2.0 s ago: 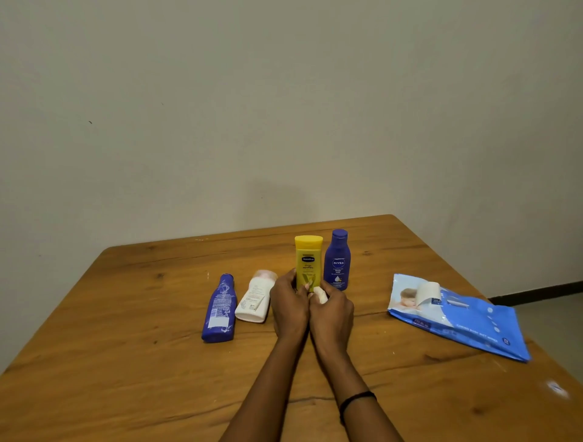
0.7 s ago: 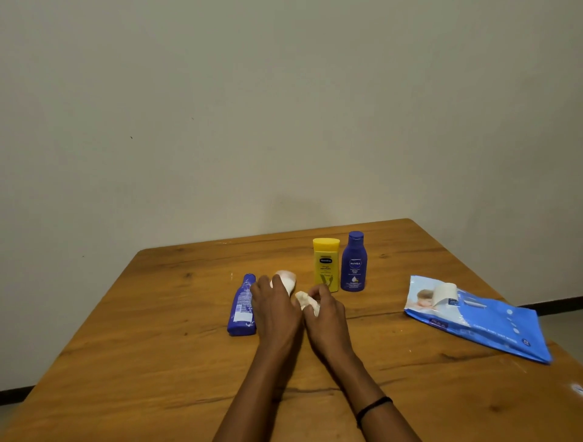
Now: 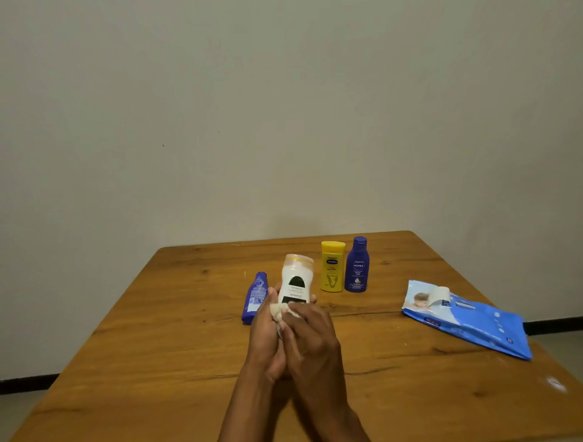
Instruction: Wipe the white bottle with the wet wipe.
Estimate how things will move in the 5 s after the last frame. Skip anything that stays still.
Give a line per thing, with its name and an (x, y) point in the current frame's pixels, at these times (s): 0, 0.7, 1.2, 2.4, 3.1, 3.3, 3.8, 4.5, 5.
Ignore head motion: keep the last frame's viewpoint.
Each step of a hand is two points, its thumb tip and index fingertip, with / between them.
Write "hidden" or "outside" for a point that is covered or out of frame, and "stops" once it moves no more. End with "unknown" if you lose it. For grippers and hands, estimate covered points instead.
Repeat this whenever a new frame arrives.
white bottle with black label: (296, 284) (293, 278) (293, 274) (291, 268) (299, 280) (289, 277) (291, 271) (287, 276) (278, 270)
crumpled white wet wipe: (281, 312) (290, 308) (284, 290) (296, 253) (290, 242) (279, 260) (292, 269) (287, 274) (284, 278)
left hand: (278, 287)/(306, 291) (272, 281)/(313, 287) (276, 280)/(303, 278) (277, 267)/(290, 258) (285, 278)/(289, 259) (272, 270)/(297, 260) (276, 270)/(301, 259) (272, 274)/(301, 262) (261, 266)/(289, 258)
right hand: (283, 327)/(283, 306) (281, 333)/(284, 305) (286, 309)/(288, 283) (305, 258)/(305, 241) (301, 247)/(301, 234) (289, 261)/(287, 246) (296, 271)/(301, 254) (298, 281)/(295, 261) (298, 284)/(292, 265)

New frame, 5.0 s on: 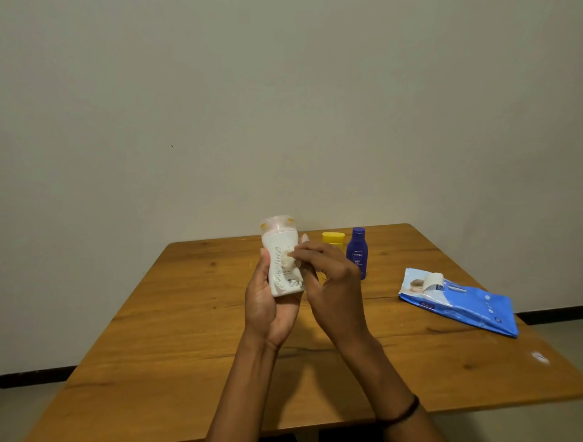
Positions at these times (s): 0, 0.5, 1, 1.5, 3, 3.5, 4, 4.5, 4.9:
white bottle with black label: (282, 256) (291, 256) (296, 267) (289, 249) (293, 252) (291, 251) (293, 250) (307, 254) (298, 255)
crumpled white wet wipe: (288, 261) (301, 251) (282, 238) (292, 248) (298, 261) (300, 259) (311, 259) (309, 231) (300, 233)
left hand: (267, 251)/(292, 244) (275, 252)/(298, 242) (287, 257)/(295, 239) (276, 246)/(300, 237) (272, 244)/(310, 239) (280, 247)/(312, 242) (280, 245)/(291, 239) (300, 251)/(313, 242) (288, 251)/(303, 235)
right hand: (300, 266)/(295, 248) (306, 253)/(306, 238) (293, 245)/(289, 228) (304, 251)/(300, 234) (299, 272)/(300, 252) (303, 275)/(302, 256) (317, 264)/(314, 250) (315, 237)/(315, 221) (307, 240)/(306, 224)

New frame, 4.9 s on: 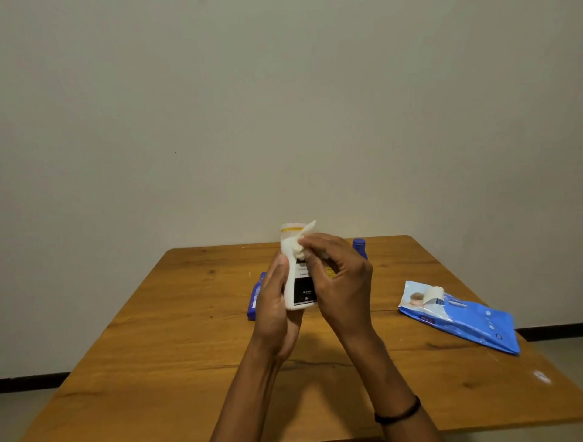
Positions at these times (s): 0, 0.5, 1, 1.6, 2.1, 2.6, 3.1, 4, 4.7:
white bottle with black label: (298, 266) (308, 275) (308, 272) (291, 263) (296, 268) (293, 274) (291, 272) (275, 281) (281, 287)
crumpled white wet wipe: (301, 244) (316, 238) (319, 238) (294, 229) (312, 251) (304, 270) (287, 253) (302, 293) (299, 304)
left hand: (288, 262)/(304, 246) (312, 270)/(304, 246) (317, 268)/(306, 243) (284, 250)/(297, 234) (288, 258)/(296, 243) (274, 263)/(284, 244) (279, 268)/(302, 255) (258, 275)/(285, 262) (269, 276)/(293, 268)
right hand: (308, 252)/(307, 235) (323, 243)/(316, 229) (327, 242)/(323, 223) (308, 250)/(306, 226) (313, 248)/(300, 249) (306, 278)/(312, 255) (294, 269)/(293, 248) (302, 301)/(304, 289) (293, 317)/(296, 304)

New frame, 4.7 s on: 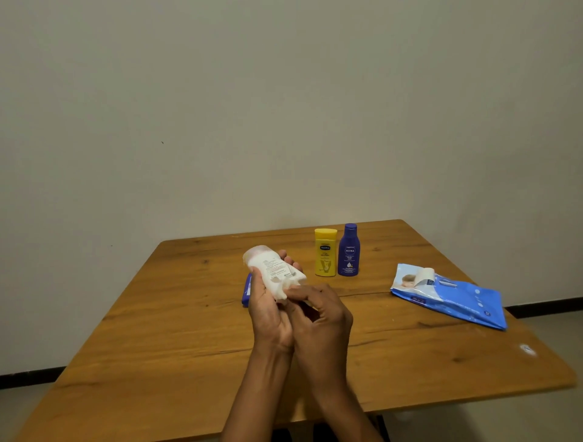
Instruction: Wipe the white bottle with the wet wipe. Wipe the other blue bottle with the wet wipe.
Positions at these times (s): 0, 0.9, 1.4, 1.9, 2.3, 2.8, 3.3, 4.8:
white bottle with black label: (272, 272) (283, 270) (296, 255) stops
crumpled white wet wipe: (290, 289) (316, 302) (320, 281) (316, 277) (317, 275) (316, 275) (307, 278) (275, 285)
left hand: (259, 262)/(284, 254) (281, 268)/(259, 251) (300, 270)/(280, 251) (299, 269)/(286, 253) (300, 267)/(288, 253) (300, 267)/(287, 253) (293, 274)/(281, 260) (241, 279)/(239, 275)
right hand: (284, 301)/(287, 289) (297, 288)/(304, 281) (309, 271)/(312, 264) (309, 269)/(312, 267) (309, 267)/(312, 265) (310, 268)/(313, 263) (298, 271)/(300, 274) (277, 280)/(279, 271)

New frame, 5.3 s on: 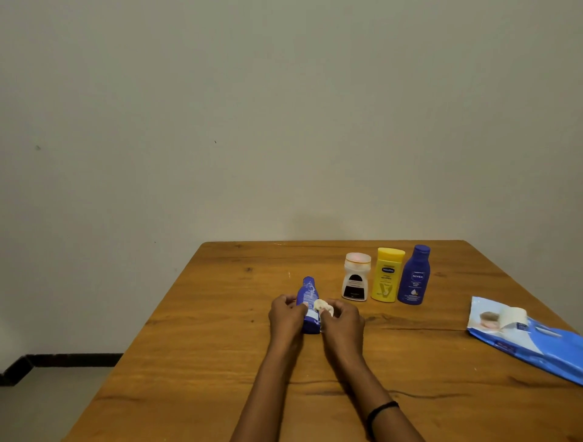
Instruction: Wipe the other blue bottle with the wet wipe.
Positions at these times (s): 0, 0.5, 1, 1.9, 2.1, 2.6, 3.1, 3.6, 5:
large blue Nivea bottle: (309, 305) (320, 305) (329, 307) (333, 300) (333, 302) (342, 302) (346, 305) (337, 299) (334, 292)
crumpled white wet wipe: (323, 309) (317, 328) (328, 279) (329, 320) (331, 333) (343, 301) (345, 269) (325, 332) (339, 279)
left hand: (303, 309)/(299, 301) (303, 305)/(324, 304) (313, 314)/(317, 297) (319, 311)/(324, 296) (320, 315)/(324, 303) (328, 313)/(334, 297) (330, 313)/(334, 293) (313, 311)/(330, 295) (323, 304)/(327, 289)
right hand: (324, 306)/(326, 297) (322, 341)/(321, 316) (331, 290)/(333, 271) (331, 341)/(335, 313) (331, 354)/(337, 325) (340, 318)/(345, 295) (339, 281)/(344, 261) (330, 358)/(324, 335) (342, 290)/(344, 269)

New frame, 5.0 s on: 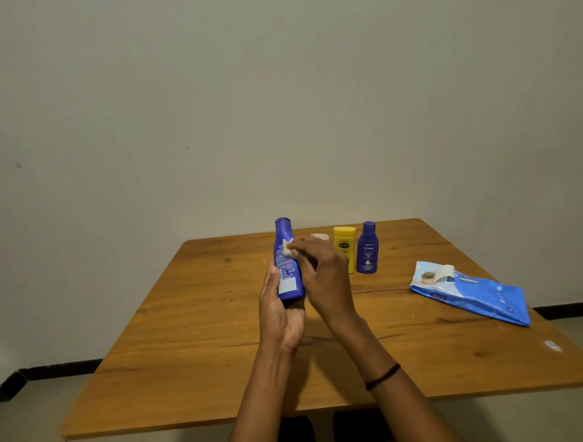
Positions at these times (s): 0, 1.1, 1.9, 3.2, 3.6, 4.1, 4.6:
large blue Nivea bottle: (288, 261) (290, 262) (288, 257) (284, 248) (290, 253) (285, 240) (284, 242)
crumpled white wet wipe: (288, 248) (292, 248) (285, 245) (285, 269) (291, 256) (293, 274) (300, 276)
left hand: (278, 269)/(284, 260) (287, 268)/(282, 248) (281, 259)/(297, 246) (270, 254)/(299, 241) (276, 260)/(300, 246) (272, 245)/(301, 232) (272, 245)/(302, 228)
right hand: (290, 256)/(292, 239) (297, 252)/(296, 239) (289, 252)/(287, 238) (286, 287)/(288, 258) (290, 271)/(292, 245) (291, 295)/(291, 264) (297, 290)/(305, 264)

